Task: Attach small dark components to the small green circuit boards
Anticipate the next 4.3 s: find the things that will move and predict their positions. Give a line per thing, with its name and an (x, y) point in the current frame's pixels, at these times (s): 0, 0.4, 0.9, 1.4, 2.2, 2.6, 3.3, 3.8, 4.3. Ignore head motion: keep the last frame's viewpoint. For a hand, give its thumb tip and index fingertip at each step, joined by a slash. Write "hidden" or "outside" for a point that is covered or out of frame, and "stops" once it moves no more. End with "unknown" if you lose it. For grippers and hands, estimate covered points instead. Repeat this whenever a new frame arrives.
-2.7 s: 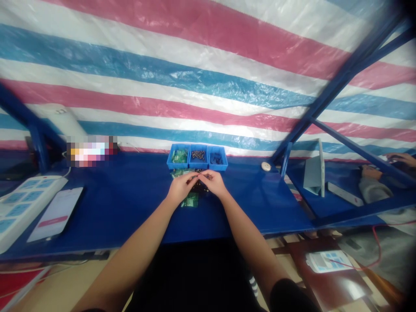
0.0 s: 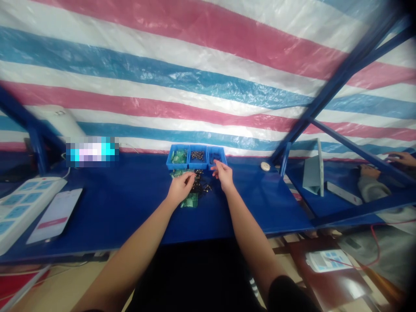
left hand: (194, 177)/(196, 176) (187, 173)/(188, 172) (176, 167)/(175, 161) (177, 166)/(176, 162) (175, 169)/(171, 160) (176, 170)/(176, 163) (180, 171)/(182, 166) stops
right hand: (219, 162)/(215, 162) (219, 166)/(219, 163) (218, 167)/(218, 163) (218, 169)/(218, 164) (214, 180)/(213, 176) (208, 181)/(207, 179) (204, 181)/(203, 179) (201, 179)/(203, 180) (204, 178)/(203, 177)

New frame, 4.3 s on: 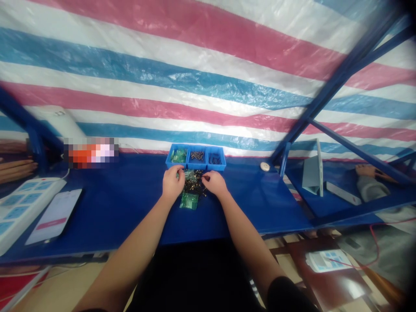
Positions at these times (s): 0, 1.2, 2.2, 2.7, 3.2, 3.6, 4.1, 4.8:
left hand: (181, 172)/(184, 168) (188, 175)/(191, 171) (196, 178)/(197, 176) stops

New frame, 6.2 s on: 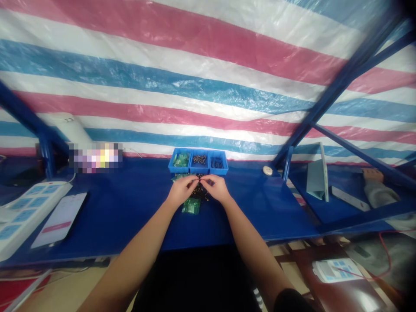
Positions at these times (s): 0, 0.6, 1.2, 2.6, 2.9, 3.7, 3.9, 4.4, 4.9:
right hand: (202, 182)/(201, 179) (203, 181)/(201, 178) (203, 182)/(201, 179) (203, 182)/(201, 180) (203, 182)/(201, 179) (215, 170)/(216, 163) (208, 179)/(205, 175) (206, 180)/(201, 178) (210, 182)/(206, 181)

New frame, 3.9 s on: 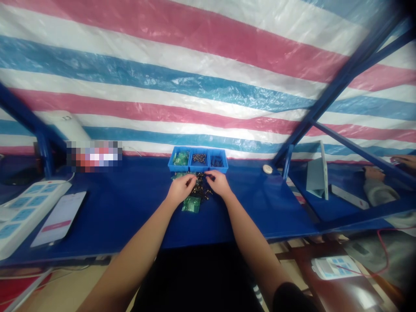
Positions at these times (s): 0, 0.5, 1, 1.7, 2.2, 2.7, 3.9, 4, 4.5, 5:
small dark component: hidden hidden (207, 179) (200, 178) stops
right hand: (208, 178)/(205, 174) (206, 179)/(200, 176) (210, 181)/(206, 180) (201, 180)/(202, 180) stops

